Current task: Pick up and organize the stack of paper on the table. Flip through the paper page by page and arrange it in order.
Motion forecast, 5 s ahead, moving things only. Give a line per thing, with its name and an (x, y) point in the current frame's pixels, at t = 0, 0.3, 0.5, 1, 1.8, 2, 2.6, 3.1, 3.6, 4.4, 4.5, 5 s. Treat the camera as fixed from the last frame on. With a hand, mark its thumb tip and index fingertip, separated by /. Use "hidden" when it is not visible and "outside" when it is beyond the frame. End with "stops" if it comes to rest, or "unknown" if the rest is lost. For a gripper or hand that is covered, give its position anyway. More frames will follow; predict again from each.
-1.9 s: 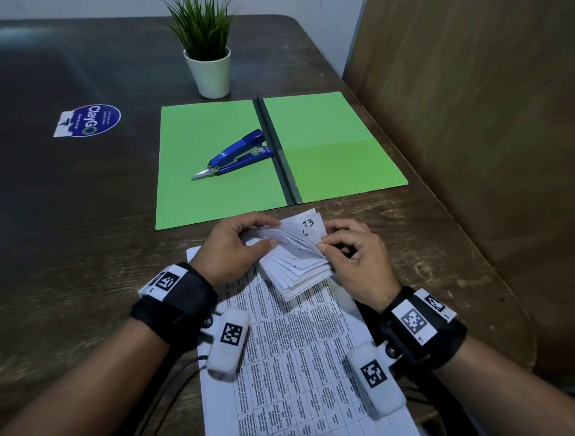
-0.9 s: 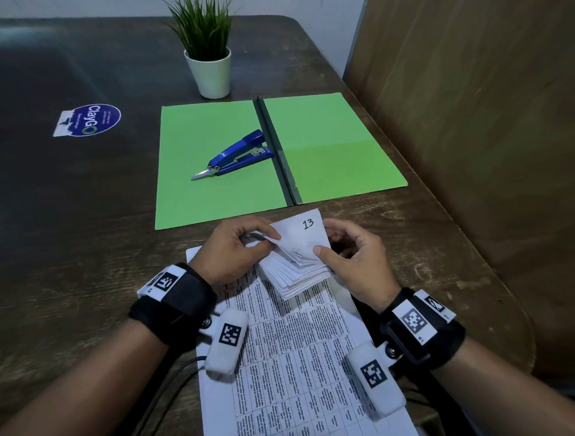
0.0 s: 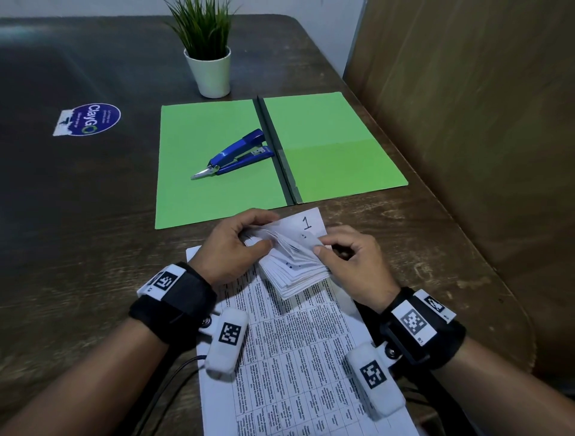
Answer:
stack of printed paper: (294, 336) (293, 336) (294, 337) (288, 338) (284, 336) (280, 332) (287, 338) (282, 336) (283, 337) (283, 336) (283, 336) (274, 335)
printed sheet numbered 1: hidden hidden hidden hidden hidden hidden hidden (338, 267) (342, 281) (348, 291) (347, 291) (356, 300)
left hand: (270, 240)/(279, 221) (271, 243)/(280, 241) (270, 243)/(278, 243) (274, 245)/(274, 242) (274, 245)/(275, 244) (275, 246)/(275, 243) (274, 246)/(276, 242) (264, 245)/(263, 249) stops
right hand: (314, 247)/(313, 244) (328, 232)/(328, 221) (316, 242)/(324, 246) (320, 239)/(319, 245) (313, 244)/(314, 247) (318, 240)/(313, 241) (317, 236)/(314, 237) (339, 215)/(343, 217) (330, 214)/(334, 216) (319, 226)/(326, 247) (323, 226)/(328, 248) (364, 268)/(369, 272)

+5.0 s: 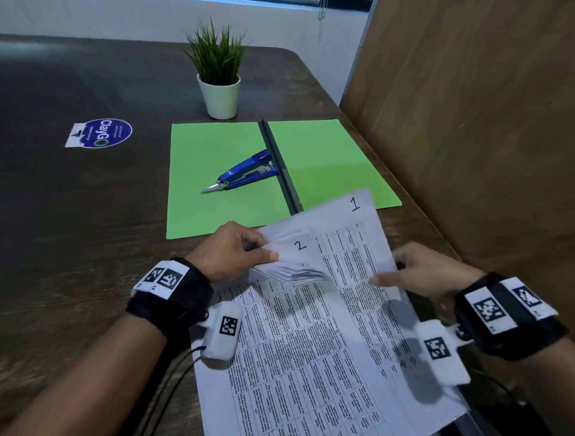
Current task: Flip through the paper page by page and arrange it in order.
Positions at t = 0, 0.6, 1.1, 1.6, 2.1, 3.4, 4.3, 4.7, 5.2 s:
printed sheet numbered 1: (359, 310) (444, 162) (356, 200) (382, 219) (382, 219) (382, 219) (382, 219) (382, 219) hidden
printed sheet numbered 2: (296, 249) (298, 250) (296, 250) (295, 251) (298, 251) (301, 257) (377, 283) (424, 164) (380, 223)
left hand: (278, 254)/(274, 259) (278, 254)/(273, 259) (277, 256)/(273, 261) (276, 255)/(273, 259) (275, 261)/(276, 254) (276, 259)/(273, 256) (272, 261)/(272, 254) (274, 257)/(277, 242) (275, 259)/(281, 239)
right hand: (367, 280)/(371, 284) (469, 82)/(466, 108) (339, 230)/(346, 230) (326, 208)/(338, 225) (314, 262)/(327, 267) (318, 261)/(320, 267) (410, 211)/(409, 217) (435, 107)/(444, 118) (351, 215)/(364, 221)

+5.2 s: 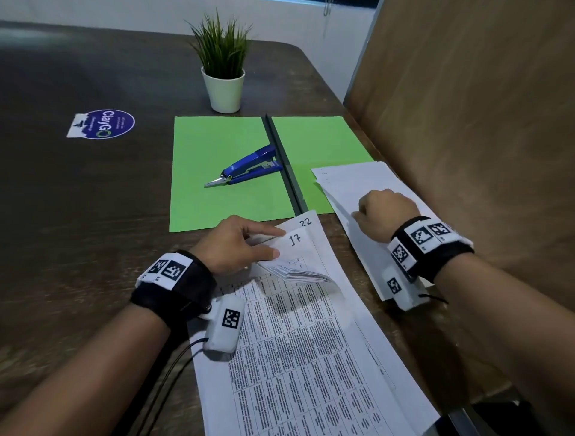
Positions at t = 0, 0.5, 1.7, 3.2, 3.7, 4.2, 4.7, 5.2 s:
printed sheet numbered 3: hidden hidden (292, 246) (431, 159) (377, 217) (380, 215) (387, 221) (387, 221)
left hand: (279, 253)/(285, 234) (288, 249)/(275, 257) (279, 257)/(277, 246) (287, 236)/(260, 262) (281, 246)/(275, 253) (279, 243)/(276, 253) (276, 234)/(273, 247) (287, 246)/(288, 244)
right hand: (355, 212)/(368, 218) (311, 212)/(312, 218) (305, 249)/(314, 256) (465, 78)/(464, 81) (367, 200)/(372, 208) (338, 213)/(352, 213) (319, 266)/(329, 278) (332, 264)/(339, 281)

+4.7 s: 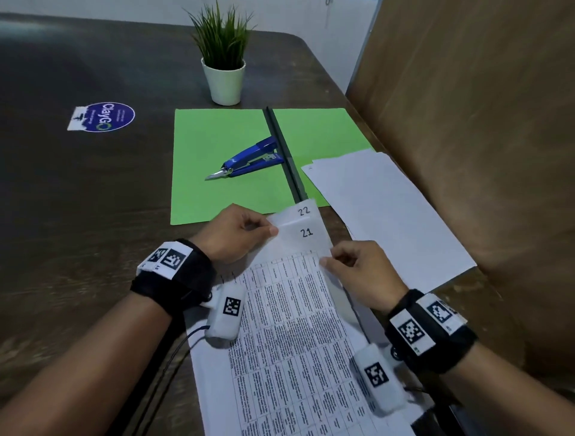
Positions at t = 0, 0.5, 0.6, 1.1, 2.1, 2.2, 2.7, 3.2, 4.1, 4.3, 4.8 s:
stack of printed paper: (291, 324) (303, 332) stops
left hand: (277, 227)/(274, 240) (288, 239)/(289, 236) (284, 240)/(288, 236) (295, 240)/(294, 253) (284, 266)/(289, 257) (284, 266)/(290, 258) (287, 268)/(291, 260) (290, 261)/(293, 236) (290, 261)/(291, 241) (290, 261)/(291, 249) (283, 268)/(288, 258)
right hand: (321, 258)/(330, 270) (333, 257)/(340, 274) (334, 256)/(329, 250) (339, 240)/(325, 264) (330, 246)/(330, 260) (325, 251)/(333, 250) (323, 261)/(332, 272) (324, 264)/(323, 265) (324, 253)/(332, 278) (330, 246)/(330, 250) (321, 261)/(327, 252)

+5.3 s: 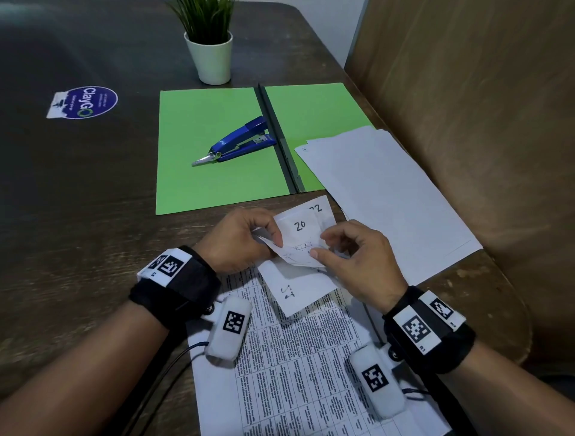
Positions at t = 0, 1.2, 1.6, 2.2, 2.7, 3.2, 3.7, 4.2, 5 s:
left hand: (277, 257)/(280, 246) (283, 251)/(279, 240) (280, 255)/(282, 247) (282, 252)/(280, 241) (279, 256)/(282, 245) (274, 261)/(279, 249) (281, 252)/(273, 233) (280, 258)/(277, 245) (280, 258)/(281, 247)
right hand: (312, 251)/(321, 240) (313, 242)/(309, 245) (312, 246)/(318, 235) (317, 245)/(315, 246) (313, 240)/(316, 248) (311, 249)/(318, 237) (312, 246)/(317, 258) (314, 246)/(314, 250) (309, 250)/(323, 252)

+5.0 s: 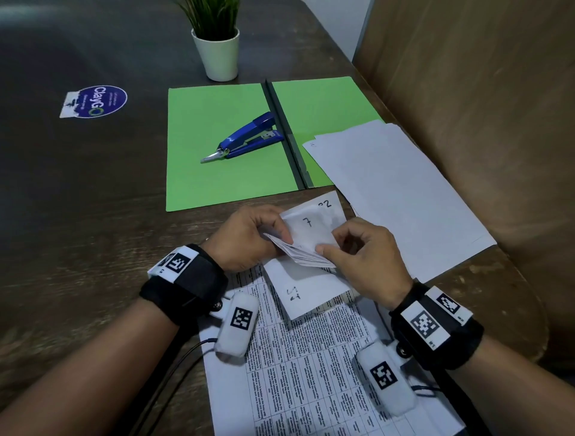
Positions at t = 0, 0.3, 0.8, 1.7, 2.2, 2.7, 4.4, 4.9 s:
printed sheet numbered 4: hidden hidden (315, 223) hidden hidden hidden (423, 210) (414, 119)
left hand: (289, 254)/(290, 243) (294, 254)/(287, 242) (290, 249)/(293, 224) (296, 252)/(303, 237) (298, 252)/(303, 240) (299, 251)/(298, 242) (292, 255)/(293, 242) (292, 256)/(293, 240)
right hand: (318, 246)/(332, 248) (323, 241)/(321, 250) (319, 243)/(311, 240) (329, 236)/(319, 239) (325, 236)/(320, 243) (324, 236)/(331, 245) (459, 131)/(468, 159) (414, 80)/(436, 93)

